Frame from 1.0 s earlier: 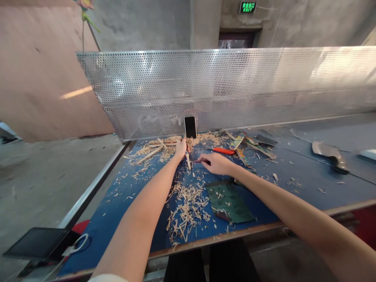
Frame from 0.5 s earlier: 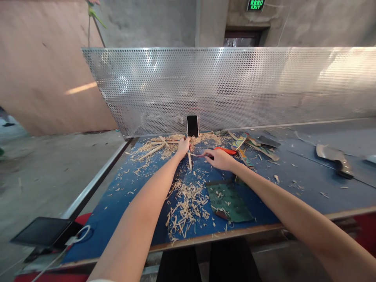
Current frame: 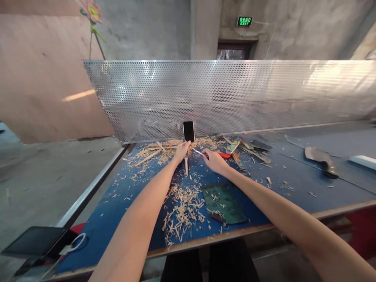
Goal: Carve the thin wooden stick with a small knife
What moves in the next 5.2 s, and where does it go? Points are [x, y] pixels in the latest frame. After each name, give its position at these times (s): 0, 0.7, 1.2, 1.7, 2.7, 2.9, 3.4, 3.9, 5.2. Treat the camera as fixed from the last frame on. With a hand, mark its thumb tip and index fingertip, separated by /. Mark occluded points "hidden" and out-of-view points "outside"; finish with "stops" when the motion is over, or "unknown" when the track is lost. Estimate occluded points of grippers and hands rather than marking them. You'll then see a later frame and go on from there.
small carving knife: [200, 153] [200, 152] [197, 162] [194, 169] [193, 168] [192, 169] [192, 172] [192, 171] [192, 174]
left hand: [190, 141]/[192, 148] [196, 145]/[194, 150] [193, 143]/[190, 138] [190, 144]/[185, 138] [192, 146]/[188, 143] stops
right hand: [203, 156]/[200, 155] [204, 155]/[201, 154] [198, 163]/[195, 162] [193, 170]/[192, 174] [194, 170]/[192, 172] [193, 170]/[190, 172] [193, 173]/[192, 176] [194, 173]/[192, 175] [193, 175]/[193, 178]

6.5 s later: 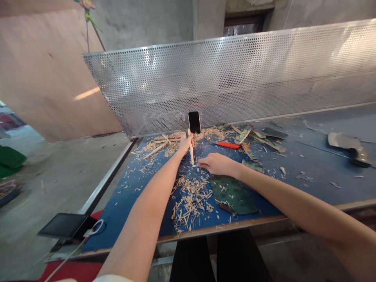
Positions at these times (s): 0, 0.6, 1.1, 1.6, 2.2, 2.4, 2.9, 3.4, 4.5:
right hand: [201, 166]/[200, 169] [200, 164]/[201, 167] [200, 167]/[201, 170] [202, 161]/[196, 160] [202, 163]/[198, 164] [201, 163]/[198, 164] [201, 167]/[198, 169] [202, 164]/[199, 166] [203, 164]/[198, 165]

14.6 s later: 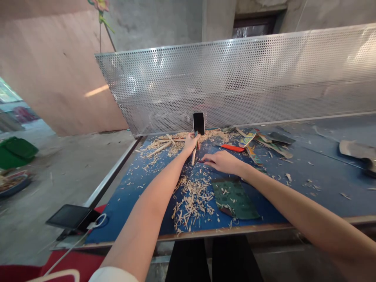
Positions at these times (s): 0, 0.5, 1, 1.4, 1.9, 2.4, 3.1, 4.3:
right hand: [205, 163]/[202, 161] [203, 164]/[200, 165] [203, 165]/[200, 167] [203, 165]/[203, 170] [204, 164]/[202, 164] [203, 163]/[205, 166] [205, 164]/[203, 166] [205, 156]/[209, 158]

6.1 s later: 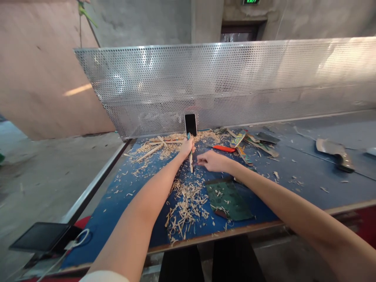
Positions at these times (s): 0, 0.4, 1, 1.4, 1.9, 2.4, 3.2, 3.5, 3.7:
small carving knife: [200, 161] [197, 154] [196, 164] [197, 165] [196, 165] [196, 164] [196, 165] [196, 167] [196, 169]
right hand: [199, 163]/[199, 169] [201, 156]/[196, 155] [197, 166]/[191, 165] [198, 167]/[193, 169] [197, 167]/[192, 169] [197, 166]/[193, 167] [197, 167]/[191, 168] [196, 169]/[194, 172] [197, 169]/[194, 171]

